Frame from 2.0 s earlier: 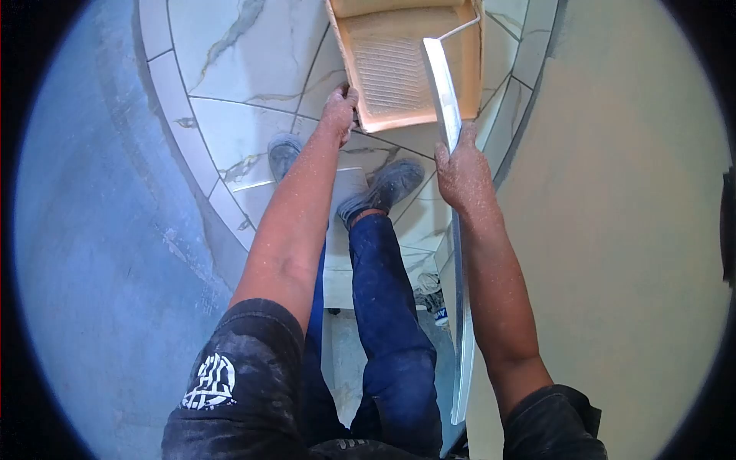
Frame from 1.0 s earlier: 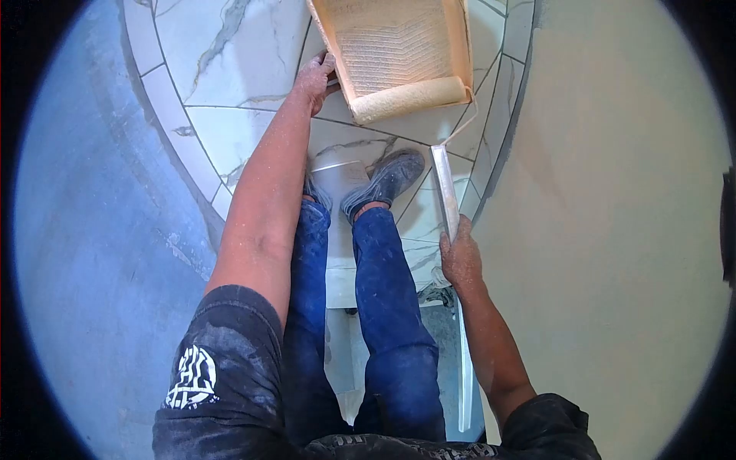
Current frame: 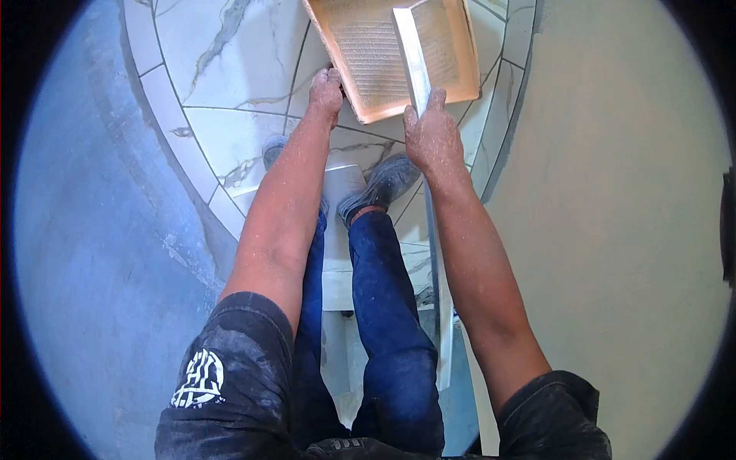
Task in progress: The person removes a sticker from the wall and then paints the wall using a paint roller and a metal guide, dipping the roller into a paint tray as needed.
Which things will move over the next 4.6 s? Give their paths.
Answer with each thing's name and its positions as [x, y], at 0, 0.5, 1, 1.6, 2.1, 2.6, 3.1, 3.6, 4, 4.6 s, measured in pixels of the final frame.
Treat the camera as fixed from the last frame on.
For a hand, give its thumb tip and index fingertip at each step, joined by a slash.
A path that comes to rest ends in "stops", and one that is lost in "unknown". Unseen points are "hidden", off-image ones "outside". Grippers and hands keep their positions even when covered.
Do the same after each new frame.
paint roller: [419, 3] [388, 18] [413, 97] [390, 11] [436, 2] [404, 34] [418, 100] [422, 72] hidden hidden
long metal channel pole: [430, 201] [451, 236] [461, 288] [450, 224] [456, 201] [466, 248] [468, 296] [482, 340] outside hidden
left hand: [335, 68]/[341, 66] [338, 66]/[337, 60] [340, 51]/[342, 51] [340, 52]/[344, 52] [341, 56]/[341, 52] [347, 54]/[348, 53] [346, 54]/[345, 55] [302, 104]/[302, 104] [222, 329]/[222, 292] outside/[294, 457]
right hand: [414, 111]/[436, 101] [437, 174]/[455, 158] [453, 235]/[469, 218] [437, 160]/[455, 146] [435, 117]/[453, 107] [454, 185]/[471, 169] [457, 238]/[473, 221] [470, 281]/[488, 255] outside unknown

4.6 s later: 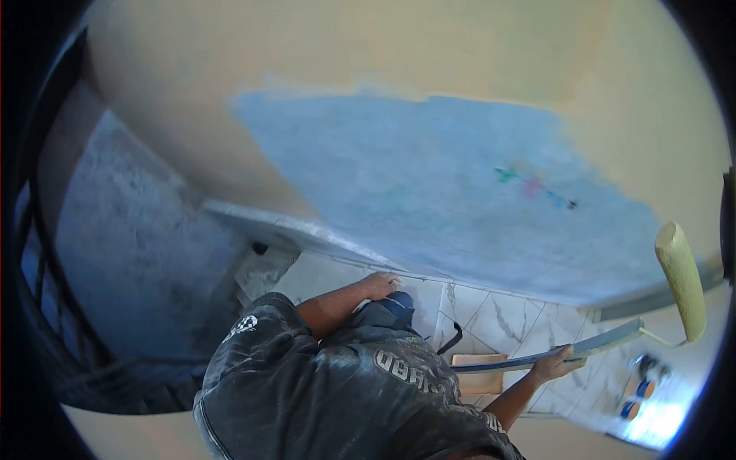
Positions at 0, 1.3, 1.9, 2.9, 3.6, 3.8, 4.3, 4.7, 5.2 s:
paint roller: [682, 279] [462, 119] [337, 174] [345, 220] [349, 211] [348, 207] [344, 178] [340, 127] [340, 56]
long metal channel pole: [552, 355] [396, 231] [299, 253] [333, 274] [335, 267] [334, 264] [326, 246] [311, 222] [298, 193]
left hand: [399, 287]/[398, 283] [237, 261]/[240, 264] [242, 204]/[249, 205] [220, 233]/[222, 233] [226, 232]/[229, 233] [226, 231]/[228, 232] [226, 225]/[229, 226] [223, 219]/[229, 218] [227, 212]/[233, 211]
right hand: [575, 346]/[583, 348] [384, 227]/[394, 230] [292, 249]/[304, 256] [321, 281]/[329, 288] [326, 274]/[334, 281] [323, 272]/[333, 279] [313, 255]/[326, 264] [294, 229]/[311, 239] [283, 188]/[305, 205]

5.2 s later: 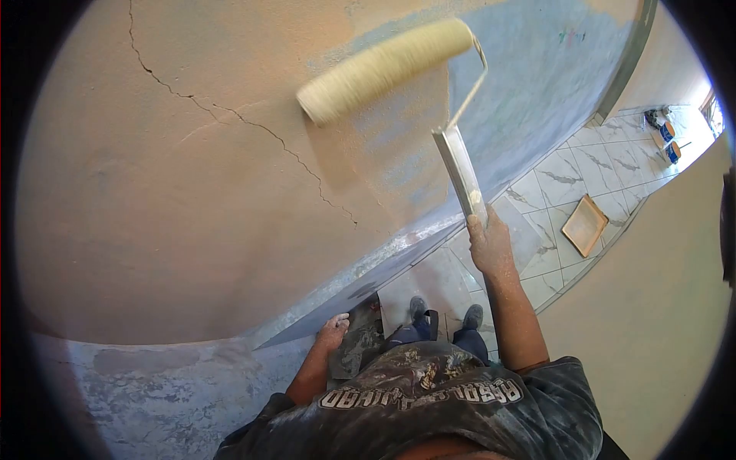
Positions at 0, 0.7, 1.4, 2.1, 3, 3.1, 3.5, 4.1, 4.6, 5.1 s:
paint roller: [384, 68] [380, 31] [401, 71] [418, 139] [432, 218] [433, 220] [426, 210] [396, 108] [395, 122] [409, 209]
long metal channel pole: [474, 209] [480, 196] [485, 212] [479, 225] [464, 263] [463, 263] [465, 263] [469, 219] [467, 239] [452, 267]
left hand: [346, 323]/[346, 318] [341, 321]/[341, 317] [340, 328]/[339, 327] [338, 337]/[339, 334] [324, 337]/[321, 334] [325, 334]/[321, 331] [328, 334]/[325, 327] [341, 321]/[339, 314] [336, 327]/[333, 320] [323, 339]/[321, 332]
right hand: [469, 215]/[478, 215] [474, 197]/[479, 201] [480, 217]/[487, 219] [481, 242]/[493, 239] [467, 273]/[476, 280] [467, 273]/[475, 280] [469, 275]/[479, 280] [466, 237]/[480, 233] [458, 243]/[468, 244] [453, 280]/[467, 281]

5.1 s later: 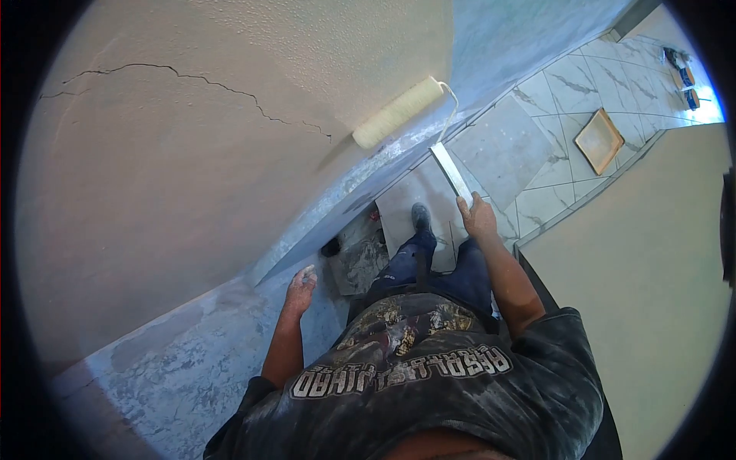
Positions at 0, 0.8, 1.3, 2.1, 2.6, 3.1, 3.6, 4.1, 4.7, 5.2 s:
paint roller: [398, 112] [394, 114] [329, 9] [359, 84] [385, 140] [384, 140] [335, 77] [129, 23] [483, 26] [460, 103]
long metal channel pole: [457, 181] [453, 181] [453, 170] [437, 186] [437, 196] [437, 198] [429, 185] [413, 177] [529, 181] [502, 170]
left hand: [314, 276]/[311, 267] [311, 277]/[308, 267] [316, 252]/[315, 243] [295, 254]/[293, 246] [283, 272]/[281, 265] [282, 268]/[281, 260] [296, 248]/[295, 239] [304, 238]/[304, 231] [319, 248]/[319, 242] [321, 252]/[320, 244]
right hand: [458, 199]/[474, 198] [457, 204]/[470, 204] [444, 187]/[458, 183] [434, 209]/[456, 196] [439, 214]/[454, 218] [441, 216]/[455, 220] [424, 217]/[448, 202] [396, 200]/[415, 185] [526, 188]/[519, 188] [504, 185]/[513, 197]

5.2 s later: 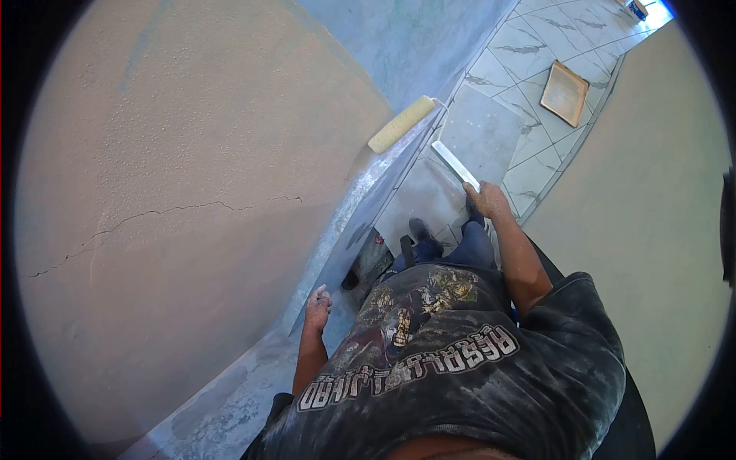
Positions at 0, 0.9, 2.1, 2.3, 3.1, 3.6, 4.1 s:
paint roller: [401, 124] [406, 129] [397, 134] [392, 147] [389, 154] [384, 147] [349, 159]
long metal channel pole: [461, 170] [457, 158] [581, 250] [560, 302] [450, 189] [515, 243] [543, 280]
left hand: [326, 293]/[325, 287] [339, 291]/[337, 286] [337, 272]/[340, 265] [336, 270]/[338, 262] [327, 297]/[327, 290] [327, 302]/[324, 294] [334, 272]/[333, 261]
right hand: [466, 184]/[481, 191] [452, 164]/[474, 177] [439, 155]/[459, 156] [430, 174]/[454, 183] [448, 198]/[466, 203] [446, 190]/[464, 195] [424, 195]/[458, 210]

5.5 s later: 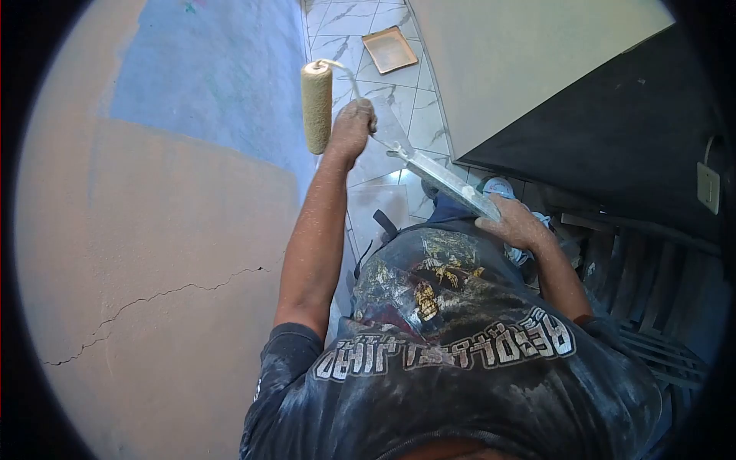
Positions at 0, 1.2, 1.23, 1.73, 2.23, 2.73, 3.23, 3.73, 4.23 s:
paint roller: [317, 107] [371, 34] [370, 33] [337, 50] [322, 67] [303, 91] [323, 137] [302, 168] [292, 182]
long metal channel pole: [462, 192] [580, 222] [581, 215] [571, 170] [567, 185] [567, 185] hidden hidden hidden
left hand: [369, 104]/[373, 121] [394, 46]/[391, 68] [394, 48]/[390, 69] [376, 63]/[374, 71] [372, 69]/[367, 81] [367, 74]/[363, 87] [372, 107]/[366, 119] [422, 281]/[418, 284] [417, 289]/[422, 290]
right hand: [481, 226]/[486, 210] [571, 219]/[583, 210] [573, 213]/[585, 204] [566, 167]/[573, 162] [584, 168]/[578, 178] [419, 153]/[422, 133] [409, 134]/[413, 129] [357, 150]/[363, 146] [344, 165]/[347, 162]

